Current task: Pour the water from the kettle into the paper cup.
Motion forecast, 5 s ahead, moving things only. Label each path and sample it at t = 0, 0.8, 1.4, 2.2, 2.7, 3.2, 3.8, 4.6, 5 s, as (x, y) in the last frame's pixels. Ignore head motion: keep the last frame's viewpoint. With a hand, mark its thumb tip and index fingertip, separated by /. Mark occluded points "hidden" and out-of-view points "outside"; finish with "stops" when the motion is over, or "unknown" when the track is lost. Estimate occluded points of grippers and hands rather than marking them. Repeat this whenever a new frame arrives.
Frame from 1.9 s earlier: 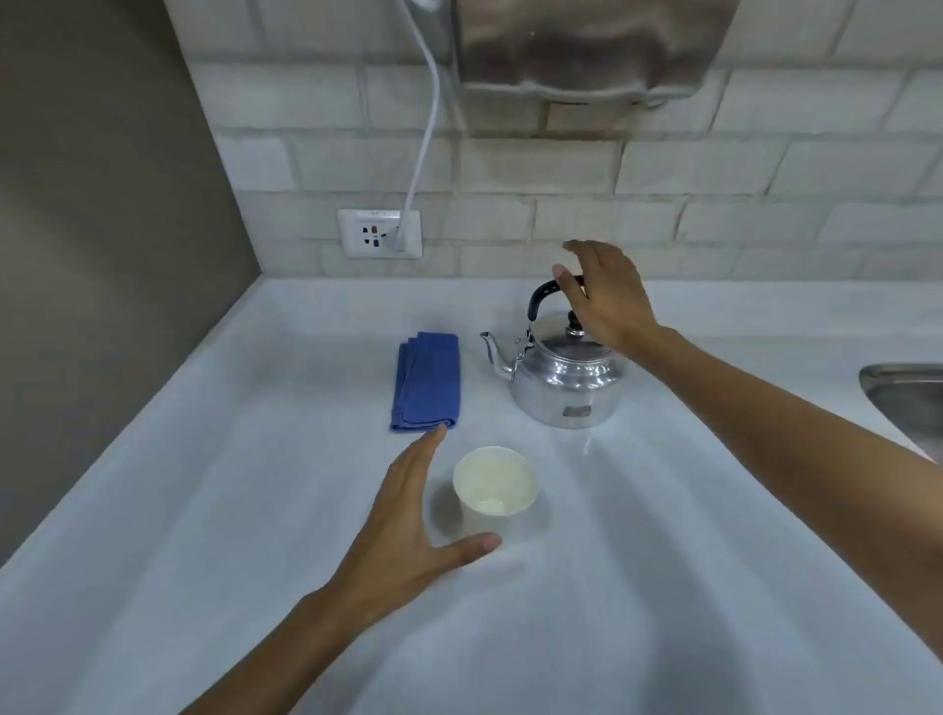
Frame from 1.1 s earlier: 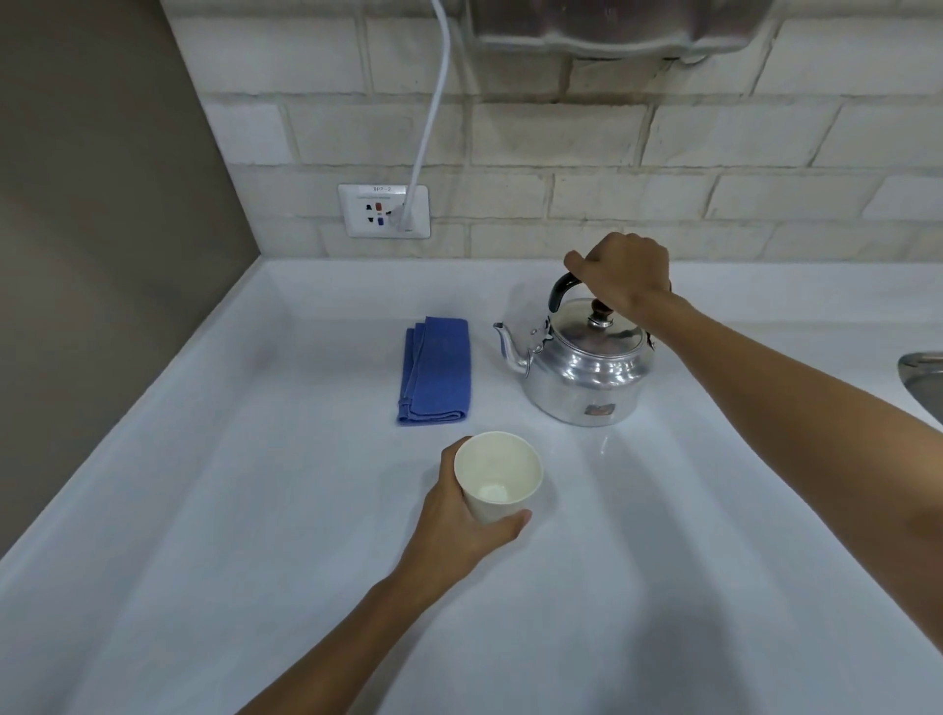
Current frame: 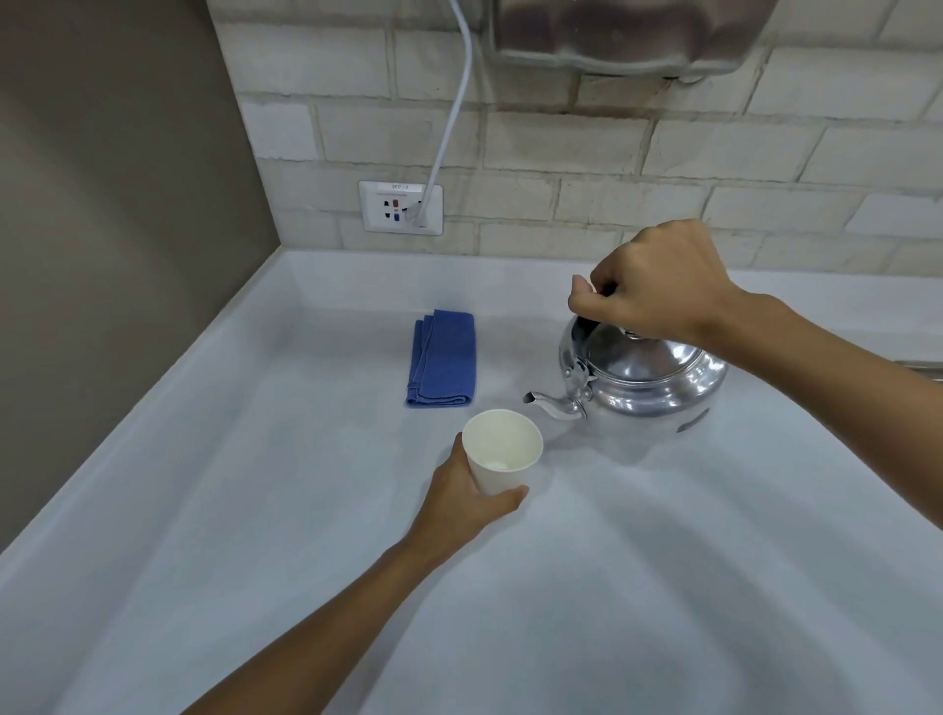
silver metal kettle with black handle: (642, 383) (635, 365) (634, 359) (647, 354) (651, 355) (657, 352) stops
right hand: (588, 273)/(638, 300) (569, 270)/(624, 296) (568, 264)/(625, 293) (579, 257)/(636, 288) (579, 256)/(640, 284) (586, 254)/(644, 282) (586, 251)/(647, 282) (592, 246)/(652, 275) (595, 246)/(656, 274)

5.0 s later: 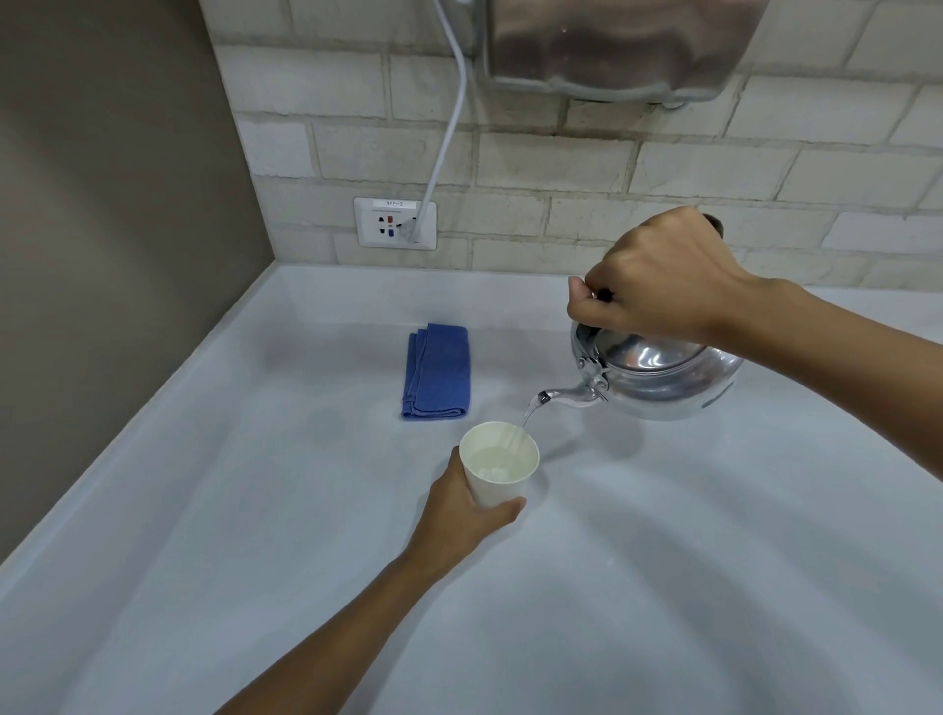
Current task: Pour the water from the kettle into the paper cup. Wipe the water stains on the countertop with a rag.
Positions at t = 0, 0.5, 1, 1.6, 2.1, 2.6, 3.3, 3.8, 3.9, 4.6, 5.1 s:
silver metal kettle with black handle: (656, 360) (656, 361) (654, 364) (649, 362) (647, 363) (635, 391) (584, 366) (579, 363) stops
left hand: (526, 503)/(488, 448) (525, 504)/(488, 447) (524, 502)/(488, 448) (524, 502)/(488, 448) (524, 504)/(488, 449) (525, 503)/(490, 450) (526, 503)/(492, 450) (526, 505)/(494, 452) (526, 505)/(494, 453) (421, 373)/(418, 347) (469, 375)/(461, 352)
right hand: (588, 263)/(647, 290) (587, 260)/(645, 288) (584, 262)/(644, 292) (580, 263)/(637, 294) (574, 266)/(633, 296) (581, 286)/(633, 318) (581, 255)/(608, 275) (574, 261)/(594, 275) (575, 255)/(595, 279) (568, 473)/(586, 435) (572, 476)/(584, 432)

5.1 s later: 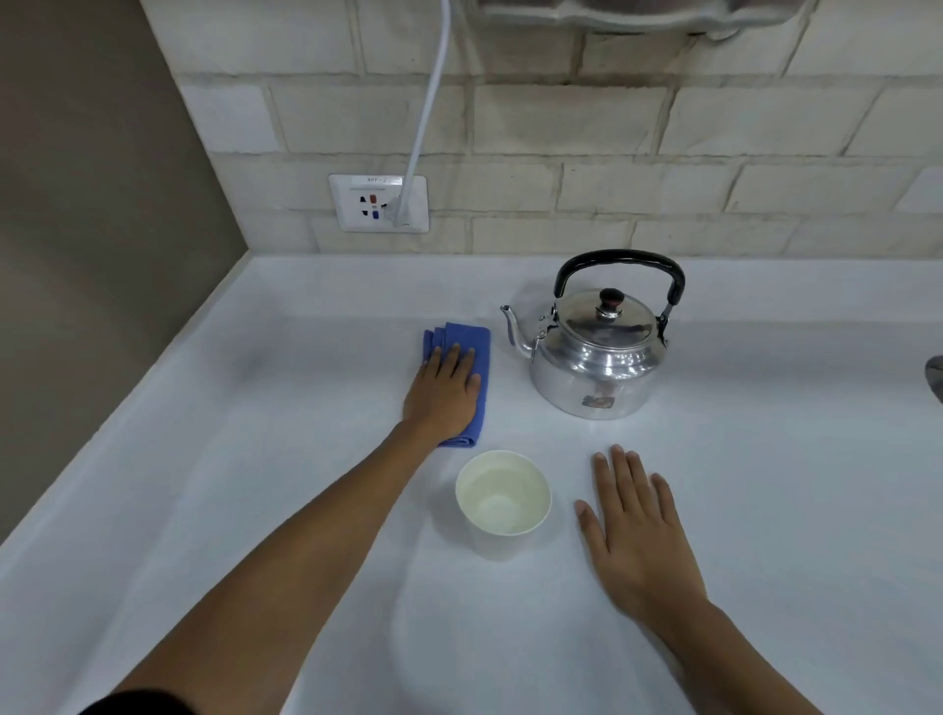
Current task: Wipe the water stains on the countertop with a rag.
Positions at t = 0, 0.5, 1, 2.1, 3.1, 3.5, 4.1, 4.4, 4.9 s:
folded blue rag: (451, 385) (407, 438) (353, 589) outside outside outside (666, 705) (653, 534) (584, 501)
left hand: (472, 377)/(463, 349) (422, 427)/(433, 389) (373, 585)/(376, 518) outside/(417, 625) (413, 533)/(399, 476) (428, 497)/(414, 451) stops
right hand: (592, 508)/(605, 448) (585, 503)/(605, 450) (585, 505)/(604, 452) (587, 502)/(606, 452) (429, 668)/(463, 593) outside/(491, 631) (611, 666)/(623, 576) (623, 494)/(641, 446) (553, 473)/(536, 428)

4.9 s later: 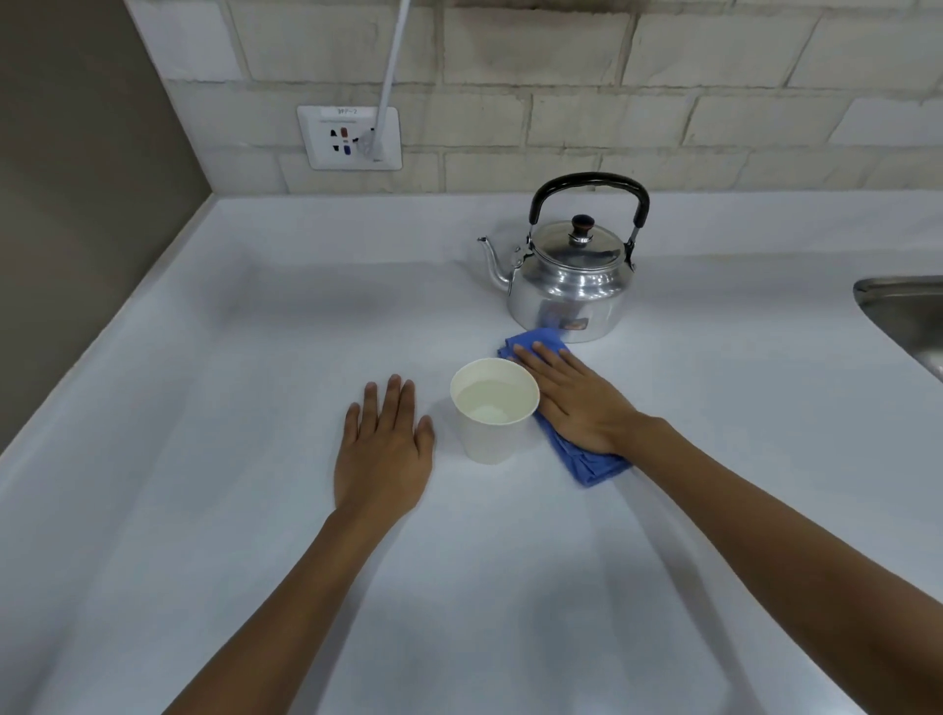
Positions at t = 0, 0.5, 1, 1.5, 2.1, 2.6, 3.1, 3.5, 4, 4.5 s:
folded blue rag: (564, 404) (650, 398) (651, 463) (599, 558) (611, 568) (595, 558) (375, 582) (400, 559) (387, 454) (384, 404)
left hand: (422, 416)/(403, 375) (420, 420)/(401, 376) (418, 419)/(399, 377) (419, 417)/(400, 377) (588, 492)/(593, 430) (633, 512)/(594, 445) (412, 514)/(384, 452) (440, 507)/(424, 444) (418, 412)/(401, 368) (407, 364)/(389, 330)
right hand: (534, 388)/(516, 349) (632, 380)/(616, 344) (633, 436)/(620, 389) (567, 524)/(562, 458) (642, 418)/(643, 379) stops

